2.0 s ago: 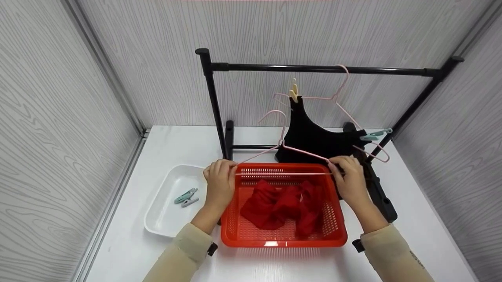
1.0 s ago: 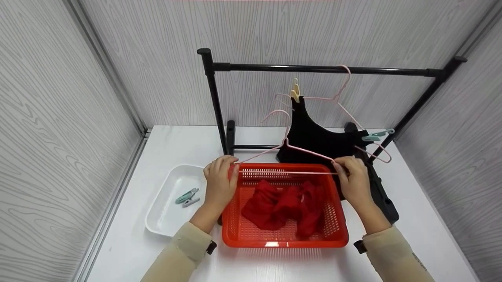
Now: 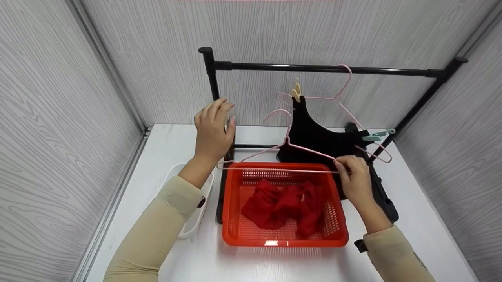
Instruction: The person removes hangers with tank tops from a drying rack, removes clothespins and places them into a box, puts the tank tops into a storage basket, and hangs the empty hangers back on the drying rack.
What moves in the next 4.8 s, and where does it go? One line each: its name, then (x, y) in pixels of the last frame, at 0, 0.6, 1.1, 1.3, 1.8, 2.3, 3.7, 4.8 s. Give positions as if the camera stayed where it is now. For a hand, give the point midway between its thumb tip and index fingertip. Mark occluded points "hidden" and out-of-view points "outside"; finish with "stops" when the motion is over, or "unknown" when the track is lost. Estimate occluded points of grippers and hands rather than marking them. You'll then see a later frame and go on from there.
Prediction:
pink wire hanger: (287, 146) (287, 147) (287, 147) (287, 147) (291, 143) (293, 125) (275, 89) (258, 95)
left hand: (230, 107) (228, 78) stops
right hand: (332, 158) (331, 158) (330, 158) (331, 159) (334, 155) (339, 142) (322, 111) (303, 118)

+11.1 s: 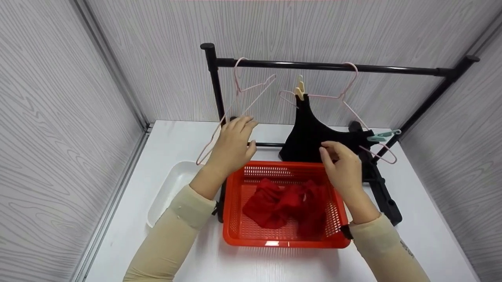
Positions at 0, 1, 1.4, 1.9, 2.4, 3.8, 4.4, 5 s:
yellow clothespin: (300, 89) (300, 89) (300, 89) (300, 89) (300, 89) (300, 89) (298, 88) (284, 95)
left hand: (252, 128) (263, 135) (267, 134) (266, 130) (269, 132) (272, 135) (276, 135) (279, 133)
right hand: (318, 143) (356, 137) (369, 140) (383, 139) (378, 140) (377, 142) (380, 141) (374, 143)

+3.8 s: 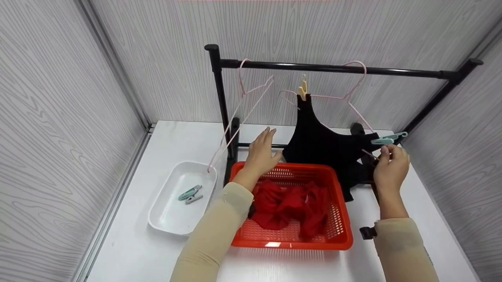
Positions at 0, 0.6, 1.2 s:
yellow clothespin: (303, 89) (301, 90) (288, 96)

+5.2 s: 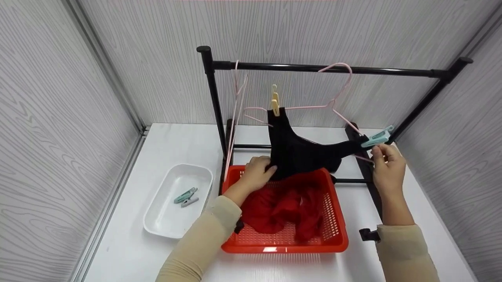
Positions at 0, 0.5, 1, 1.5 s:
pink wire hanger: (331, 107) (323, 111) stops
left hand: (272, 160) (265, 163) (261, 164) (261, 163)

